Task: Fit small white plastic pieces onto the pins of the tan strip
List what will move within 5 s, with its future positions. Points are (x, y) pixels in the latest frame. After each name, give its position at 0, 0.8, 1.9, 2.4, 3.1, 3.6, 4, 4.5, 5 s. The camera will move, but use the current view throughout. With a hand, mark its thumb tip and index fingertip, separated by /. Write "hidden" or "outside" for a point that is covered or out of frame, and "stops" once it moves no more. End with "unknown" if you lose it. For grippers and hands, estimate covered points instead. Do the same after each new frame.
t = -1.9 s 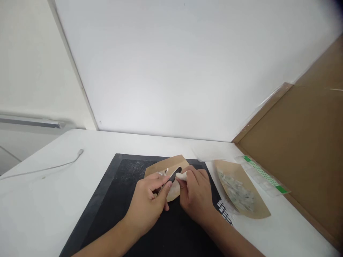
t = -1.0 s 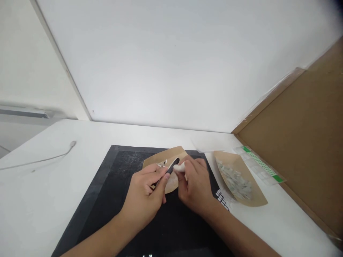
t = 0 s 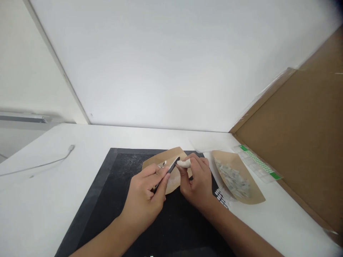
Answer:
small white plastic piece: (177, 165) (177, 167) (194, 156) (227, 154) hidden hidden hidden hidden hidden
left hand: (168, 176)/(175, 173) (167, 181)/(178, 170) (166, 173)/(170, 166) (166, 174)/(169, 166) (169, 178)/(170, 169) (169, 178)/(169, 166) (169, 178)/(169, 167) (170, 179)/(171, 170) (169, 178)/(171, 169)
right hand: (180, 165)/(183, 174) (180, 168)/(183, 178) (197, 156)/(197, 158) (225, 153)/(231, 158) (234, 189)/(238, 177) (234, 169)/(241, 171) (236, 162)/(238, 169) (237, 159)/(240, 166) (234, 161)/(231, 165)

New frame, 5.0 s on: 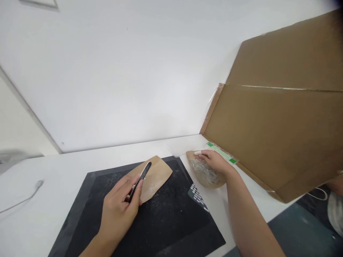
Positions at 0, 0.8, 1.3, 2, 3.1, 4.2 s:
small white plastic piece: hidden hidden hidden hidden (196, 159) (158, 178)
right hand: (199, 156)/(198, 160) (199, 170)/(195, 162) (196, 161)/(202, 162) (197, 158)/(202, 158) (196, 159)/(201, 161) (156, 179)/(161, 178)

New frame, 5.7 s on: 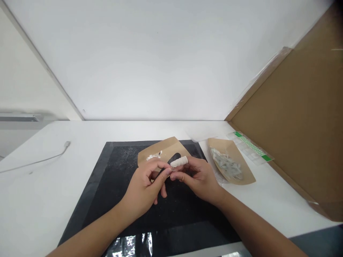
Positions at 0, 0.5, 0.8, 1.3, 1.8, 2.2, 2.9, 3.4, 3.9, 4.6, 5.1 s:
black nail file: (169, 163) (168, 163) (167, 163) (169, 165) (167, 162) (164, 163) (164, 160) (164, 159) stops
small white plastic piece: (171, 168) (175, 167) (176, 163) (175, 159) (172, 158) (167, 163) (167, 158) (165, 160) (167, 157) stops
left hand: (171, 169)/(171, 171) (170, 167)/(171, 158) (170, 167)/(170, 159) (170, 167)/(172, 165) (167, 167)/(173, 171) (165, 167)/(167, 180) (163, 164)/(162, 184) (162, 164)/(160, 183) (161, 163)/(162, 184) (161, 163)/(161, 184) (158, 163)/(167, 165)
right hand: (171, 176)/(173, 171) (178, 165)/(179, 171) (178, 163)/(181, 169) (179, 160)/(181, 166) (175, 156)/(178, 164) (172, 161)/(175, 170) (170, 157)/(176, 168) (170, 156)/(176, 165) (170, 156)/(177, 167) (170, 158)/(177, 168) (169, 159)/(171, 162)

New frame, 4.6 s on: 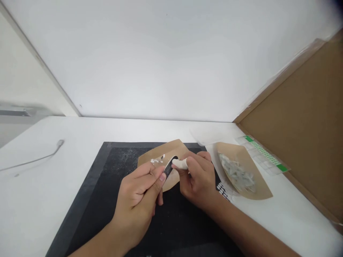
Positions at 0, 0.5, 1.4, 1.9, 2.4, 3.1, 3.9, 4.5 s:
black nail file: (168, 169) (166, 168) (161, 168) (162, 169) (159, 166) (166, 168) (171, 171) (169, 175)
small white plastic piece: (173, 164) (175, 167) (175, 165) (174, 168) (169, 170) (174, 171) (176, 168) (177, 171)
left hand: (165, 174)/(164, 201) (162, 175)/(172, 177) (163, 171)/(167, 156) (169, 176)/(173, 169) (165, 173)/(169, 172) (163, 176)/(174, 175) (171, 177)/(177, 164) (171, 177)/(174, 166)
right hand: (175, 167)/(184, 181) (174, 169)/(176, 173) (177, 164)/(173, 167) (174, 166)/(173, 177) (170, 173)/(169, 172) (177, 176)/(179, 168) (181, 168)/(181, 171) (181, 170)/(182, 173)

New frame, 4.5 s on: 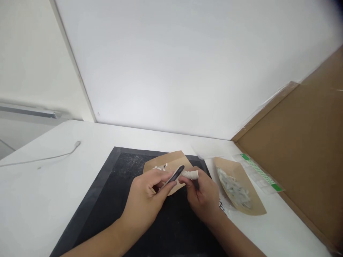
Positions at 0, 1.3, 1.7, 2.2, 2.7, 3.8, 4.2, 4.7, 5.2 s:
black nail file: (173, 179) (175, 180) (173, 178) (172, 177) (174, 178) (174, 176) (178, 177) (176, 177) (180, 181)
small white plastic piece: (180, 176) (181, 172) (178, 173) (174, 179) (180, 170) (176, 178) (183, 172) (187, 179) (183, 184)
left hand: (175, 181)/(177, 171) (176, 185)/(181, 183) (175, 182)/(181, 188) (174, 181)/(179, 193) (174, 183)/(176, 197) (175, 183)/(174, 203) (177, 184)/(181, 197) (176, 185)/(183, 176) (178, 191)/(187, 178)
right hand: (183, 176)/(184, 179) (183, 172)/(185, 180) (181, 174)/(182, 178) (178, 177)/(181, 184) (180, 172)/(182, 178) (181, 173)/(185, 182) (184, 172)/(188, 181) (189, 176)/(192, 181) (186, 183)/(187, 187)

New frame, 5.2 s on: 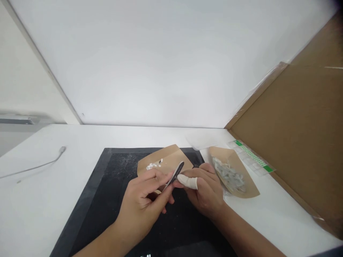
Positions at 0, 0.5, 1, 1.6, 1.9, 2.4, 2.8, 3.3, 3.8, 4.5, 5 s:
black nail file: (173, 177) (172, 178) (171, 178) (172, 175) (170, 173) (168, 172) (168, 173) (168, 171) (166, 173) (165, 168) (166, 170)
small white plastic piece: (176, 179) (177, 178) (174, 178) (177, 173) (173, 173) (171, 174) (173, 171) (171, 171) (169, 173) (172, 178) (172, 177)
left hand: (172, 187)/(181, 173) (172, 186)/(180, 174) (169, 182)/(178, 176) (168, 183)/(176, 185) (168, 181)/(174, 188) (166, 180)/(174, 180) (166, 180)/(174, 180) (166, 181)/(173, 179) (167, 180)/(175, 171) (167, 178)/(166, 158) (169, 178)/(168, 159)
right hand: (180, 178)/(181, 183) (180, 176)/(185, 185) (175, 177)/(182, 182) (178, 172)/(184, 182) (177, 172)/(181, 183) (174, 171)/(179, 182) (175, 168)/(181, 180) (174, 169)/(179, 180) (170, 171)/(178, 180) (173, 178)/(179, 180) (174, 176)/(179, 178)

